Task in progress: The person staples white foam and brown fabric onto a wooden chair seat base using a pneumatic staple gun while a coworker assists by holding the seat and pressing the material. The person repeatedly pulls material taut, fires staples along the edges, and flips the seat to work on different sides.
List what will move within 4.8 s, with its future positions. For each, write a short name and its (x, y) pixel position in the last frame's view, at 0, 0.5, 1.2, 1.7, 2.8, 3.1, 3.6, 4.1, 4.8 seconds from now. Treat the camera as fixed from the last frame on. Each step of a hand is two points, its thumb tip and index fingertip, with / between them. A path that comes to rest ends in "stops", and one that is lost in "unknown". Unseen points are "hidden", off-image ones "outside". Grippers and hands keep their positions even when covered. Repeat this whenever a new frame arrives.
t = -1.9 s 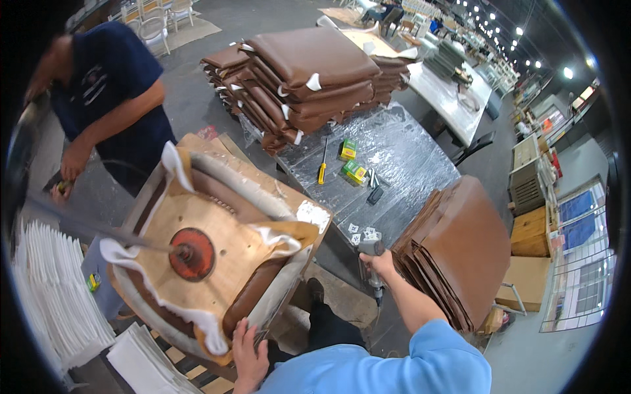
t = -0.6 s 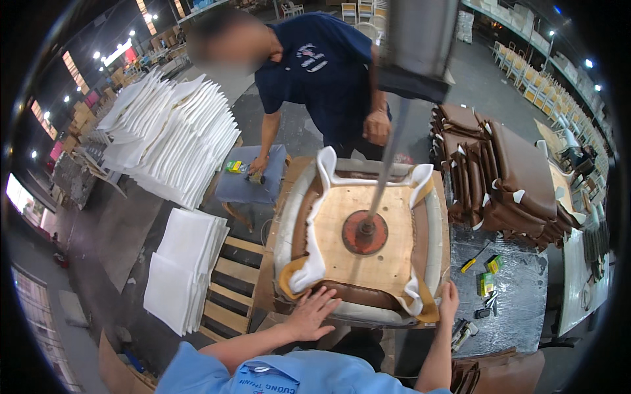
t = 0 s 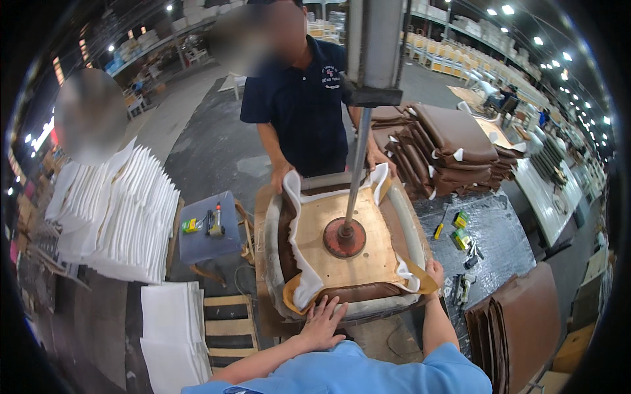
brown upholstered chair seat: (345, 242) (346, 244) (528, 212) (529, 153) stops
square rotating seat mold: (345, 248) (348, 248) (471, 231) (428, 228) (432, 227) (444, 191) (407, 224) (373, 256) (371, 267)
brown leather sheet with tan backing: (523, 325) (523, 325) (523, 325) (531, 312) (533, 312) (540, 320) (541, 310) (541, 294) (526, 303)
left hand: (340, 338)/(344, 304) (331, 336)/(335, 311) (402, 314)/(406, 305) (384, 327)/(385, 319) (391, 319)/(389, 309) (406, 298)/(403, 283) (407, 297)/(394, 281) (401, 302)/(393, 278) (357, 326)/(360, 308)
right hand: (422, 259)/(420, 263) (416, 263)/(417, 264) (471, 285)/(472, 285) (509, 283)/(516, 286) (520, 294)/(520, 293) (560, 302)/(554, 303) unknown

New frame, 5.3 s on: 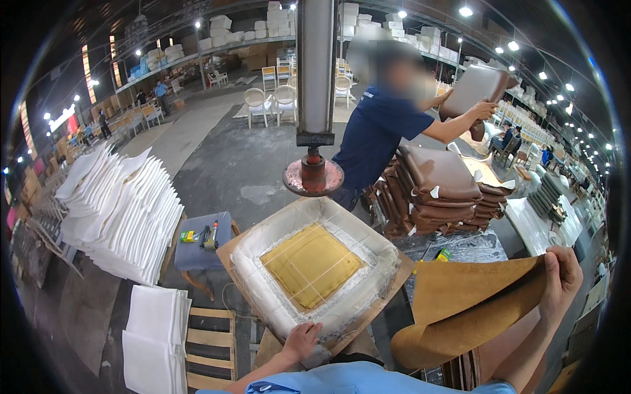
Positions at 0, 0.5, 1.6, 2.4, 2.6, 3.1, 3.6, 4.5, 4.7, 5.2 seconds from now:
brown leather sheet with tan backing: (471, 307) (469, 325) (487, 323) (430, 336) (410, 334) (329, 322) (309, 261) (312, 265) (312, 265) (289, 272)
left hand: (319, 339)/(323, 321) (335, 341)/(339, 323) (308, 340)/(311, 324) (318, 348)/(319, 325) (342, 351)/(356, 336) (205, 296)/(211, 296) (237, 186)/(236, 189) (238, 308)/(238, 306) (247, 313)/(248, 311) (237, 357)/(237, 359)
right hand: (551, 253)/(550, 256) (555, 259)/(553, 262) (584, 253)/(583, 249) (496, 264)/(501, 259) (459, 279)/(468, 270) (454, 275)/(451, 267) (354, 190)/(354, 187) (398, 285)/(400, 289) (402, 289)/(401, 294) (364, 277)/(365, 271)

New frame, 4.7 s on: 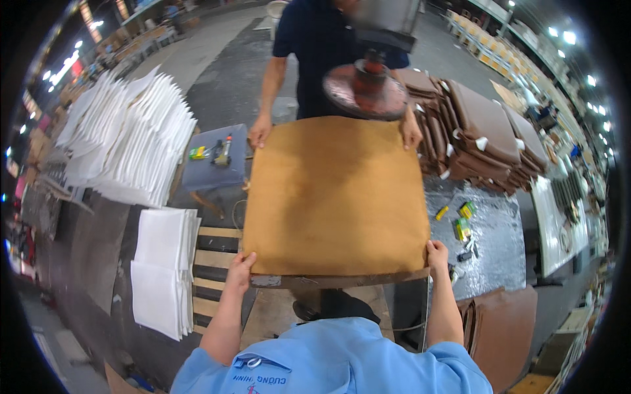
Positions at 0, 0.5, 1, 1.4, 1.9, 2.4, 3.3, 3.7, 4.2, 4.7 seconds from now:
brown leather sheet with tan backing: (335, 197) (277, 192) stops
wooden seat base with white foam: (158, 298) (158, 298) (158, 298) (158, 298) (158, 298) (158, 298) (158, 293) (133, 291) (108, 283) (139, 305)
left hand: (256, 249)/(257, 246) (243, 297)/(243, 298) (220, 336)/(225, 338) (194, 338)/(198, 343) (185, 308)/(174, 306) (178, 305)/(167, 300) (175, 305)/(165, 296) (135, 303)/(130, 299) (106, 305)/(104, 300) (147, 316)/(146, 300)
right hand: (426, 238)/(424, 244) (392, 221)/(394, 213) (270, 261)/(268, 259) (227, 283)/(226, 278) (228, 294)/(228, 286) (225, 308)/(230, 302) (223, 313)/(227, 307) (219, 310)/(223, 303) (203, 282)/(209, 281) (142, 314)/(147, 304)

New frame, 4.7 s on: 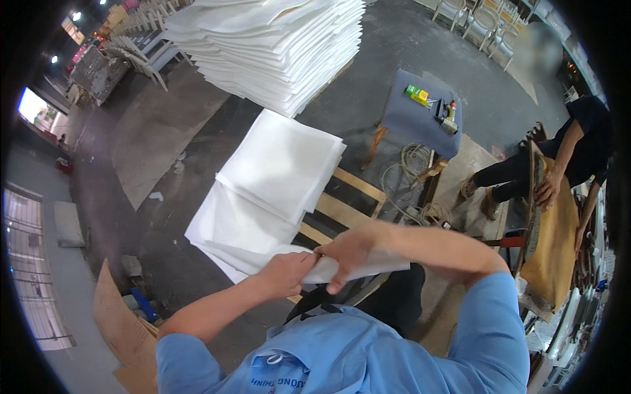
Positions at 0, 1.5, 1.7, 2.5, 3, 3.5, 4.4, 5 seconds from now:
wooden seat base with white foam: (311, 266) (560, 124) (557, 181) (578, 231) (574, 244) (556, 242) (551, 245) (550, 244)
left hand: (300, 281)/(315, 256) (488, 178)/(500, 172) (497, 211)/(505, 204) (561, 216)/(557, 215) (570, 225)/(565, 226) (543, 235)/(537, 235) (531, 261)/(523, 258) (535, 238)/(524, 240)

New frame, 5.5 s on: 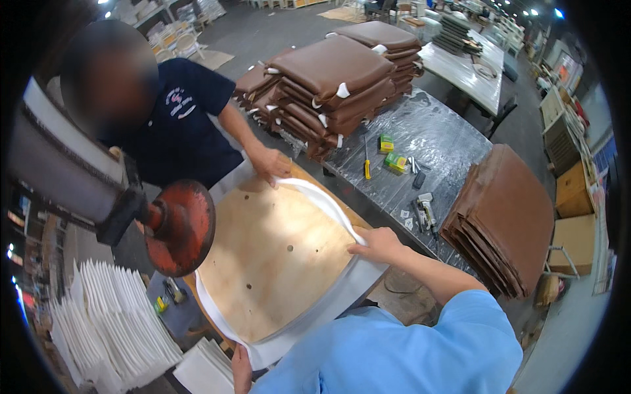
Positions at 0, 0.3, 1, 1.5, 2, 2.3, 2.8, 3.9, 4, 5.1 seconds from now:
brown leather sheet with tan backing: (301, 175) (301, 175) (301, 175) (204, 289) (208, 287) (211, 292) (217, 296) (212, 301) (211, 298) (209, 287)
left hand: (242, 343)/(243, 340) (239, 334)/(231, 329) (231, 313)/(233, 317) (324, 258)/(319, 239) (320, 249)/(314, 229) (250, 363)/(248, 358) (246, 338)/(249, 336) (225, 319)/(229, 318) (226, 316)/(228, 315) (223, 307)/(229, 307)
right hand: (347, 251)/(355, 232) (367, 242)/(367, 220) (350, 222)/(353, 218) (356, 213)/(359, 216) (371, 216)/(371, 217) (393, 264)/(372, 275) (356, 288)/(352, 285) (359, 214)/(357, 216) (360, 211)/(358, 214) (353, 212)/(356, 214)

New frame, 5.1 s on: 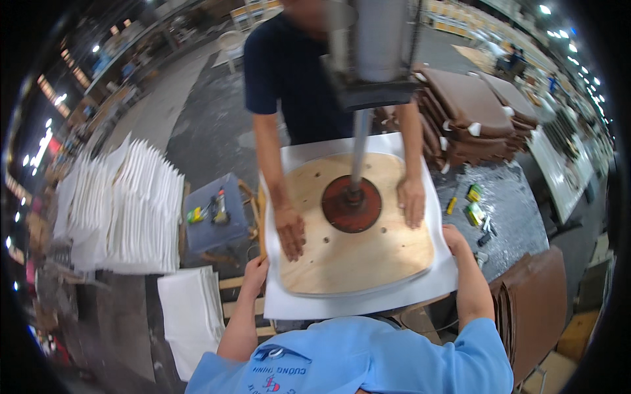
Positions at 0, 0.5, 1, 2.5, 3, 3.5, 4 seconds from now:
brown leather sheet with tan backing: (262, 231) (264, 234) (267, 236) (335, 305) (335, 305) (365, 301) (353, 304)
left hand: (268, 256)/(271, 259) (271, 261)/(271, 270) (268, 259)/(268, 270) (342, 268)/(343, 260) (340, 282)/(346, 267) (331, 293)/(333, 296) (324, 311)/(333, 314)
right hand: (426, 229)/(425, 233) (430, 224)/(428, 230) (423, 226)/(427, 234) (377, 253)/(374, 248) (380, 257)/(378, 249) (408, 249)/(406, 250) (377, 291)/(368, 300)

